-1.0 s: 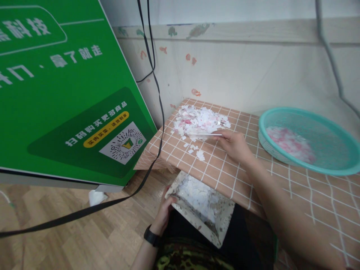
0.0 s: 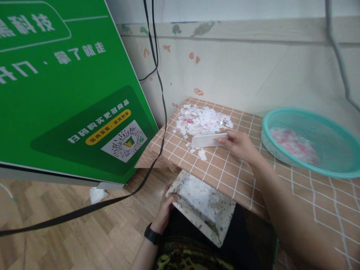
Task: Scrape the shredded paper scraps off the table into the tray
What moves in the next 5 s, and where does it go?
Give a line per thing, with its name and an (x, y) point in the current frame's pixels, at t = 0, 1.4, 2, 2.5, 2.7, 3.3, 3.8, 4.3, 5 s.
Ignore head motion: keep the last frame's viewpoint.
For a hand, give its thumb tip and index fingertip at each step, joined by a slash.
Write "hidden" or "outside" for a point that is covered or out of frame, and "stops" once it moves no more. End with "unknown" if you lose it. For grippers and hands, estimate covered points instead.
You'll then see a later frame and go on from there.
white plastic scraper card: (208, 140) (208, 134) (207, 137) (206, 136) (209, 140) (207, 147) (210, 149) (217, 163) (218, 169)
small clump of white paper scraps: (201, 154) (201, 154) (201, 154) (201, 154) (201, 154) (201, 154) (201, 154) (202, 161) (204, 164)
right hand: (216, 138)/(220, 144) (219, 136)/(216, 135) (216, 137)/(213, 138) (216, 137)/(215, 138) (215, 141)/(214, 142) (215, 146)/(219, 147) (219, 152)/(225, 157) (225, 170)/(222, 165) (228, 176)/(225, 171)

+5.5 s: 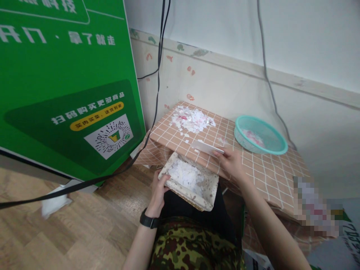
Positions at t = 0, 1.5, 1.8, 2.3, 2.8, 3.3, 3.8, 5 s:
white plastic scraper card: (208, 149) (208, 152) (208, 152) (199, 136) (202, 140) (200, 139) (204, 141) (208, 150)
small clump of white paper scraps: (197, 151) (195, 155) (192, 164) hidden hidden hidden hidden hidden
right hand: (215, 151)/(213, 152) (216, 157)/(211, 155) (216, 155)/(213, 154) (206, 137)/(203, 137) (209, 141)/(208, 143) (207, 139)/(208, 141) (210, 141)/(210, 143) (214, 151)/(216, 154)

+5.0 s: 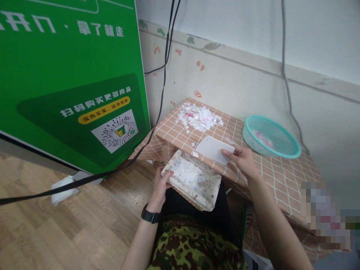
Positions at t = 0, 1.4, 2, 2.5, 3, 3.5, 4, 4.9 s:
white plastic scraper card: (215, 150) (212, 142) (211, 138) (203, 139) (204, 136) (191, 147) (238, 142) (233, 206)
rectangular fabric-lined tray: (192, 180) (190, 178) (190, 178) (189, 178) (190, 179) (189, 179) (194, 184) (197, 192)
left hand: (172, 171)/(169, 167) (170, 170)/(167, 166) (170, 170)/(167, 167) (169, 172)/(167, 167) (170, 172)/(166, 167) (171, 172)/(167, 167) (175, 174)/(172, 169) (178, 177)/(175, 171)
right hand: (222, 151)/(223, 154) (219, 145)/(220, 146) (217, 139)/(218, 142) (210, 139)/(212, 144) (209, 140)/(207, 142) (200, 159)/(192, 150) (241, 148)/(240, 148) (214, 165)/(208, 176)

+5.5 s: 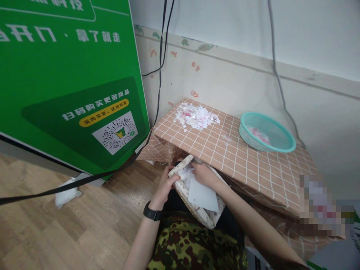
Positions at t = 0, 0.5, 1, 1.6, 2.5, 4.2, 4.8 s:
white plastic scraper card: (203, 195) (203, 198) (206, 200) (207, 201) (220, 202) (227, 142) (219, 126)
rectangular fabric-lined tray: (196, 193) (197, 193) (197, 193) (197, 193) (196, 192) (200, 190) (206, 194)
right hand: (194, 171)/(190, 169) (196, 168)/(194, 173) (196, 169)/(195, 171) (194, 171)/(195, 173) (197, 170)/(199, 173) (234, 142)/(239, 142) (225, 126)/(225, 127)

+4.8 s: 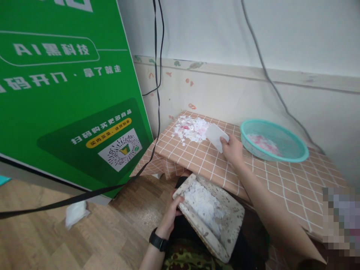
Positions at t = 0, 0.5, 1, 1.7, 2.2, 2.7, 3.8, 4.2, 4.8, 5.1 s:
white plastic scraper card: (217, 137) (214, 129) (216, 127) (219, 129) (218, 132) (221, 132) (221, 134) stops
rectangular fabric-lined tray: (209, 215) (204, 210) (206, 207) (207, 208) stops
right hand: (223, 137)/(224, 137) (222, 128)/(219, 129) (225, 126)/(223, 128) (226, 127)/(225, 130) (224, 129)/(226, 132) (226, 129)/(226, 132) (227, 130)/(226, 133) (228, 129)/(227, 132) (225, 130)/(225, 133) (225, 131)/(224, 134)

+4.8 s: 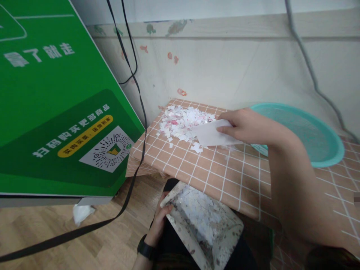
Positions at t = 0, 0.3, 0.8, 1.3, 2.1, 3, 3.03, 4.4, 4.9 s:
white plastic scraper card: (217, 133) (217, 134) (222, 135) (216, 135) (212, 134) (214, 144) (214, 147) (197, 164) (201, 172)
rectangular fabric-lined tray: (202, 223) (202, 223) (203, 223) (203, 224) (202, 223) (201, 225) (201, 225) (183, 213) (183, 213)
left hand: (170, 205)/(172, 197) (170, 205)/(172, 197) (170, 204)/(172, 197) (170, 204)/(172, 197) (170, 205)/(172, 197) (170, 206)/(171, 197) (170, 205)/(171, 196) (153, 200)/(156, 194) (154, 201)/(156, 195)
right hand: (220, 128)/(221, 131) (221, 129)/(220, 132) (225, 128)/(226, 131) (221, 129)/(222, 132) (219, 131)/(220, 134) (224, 148)/(224, 147) (225, 152)/(225, 151) (207, 175)/(204, 173) (213, 180)/(214, 181)

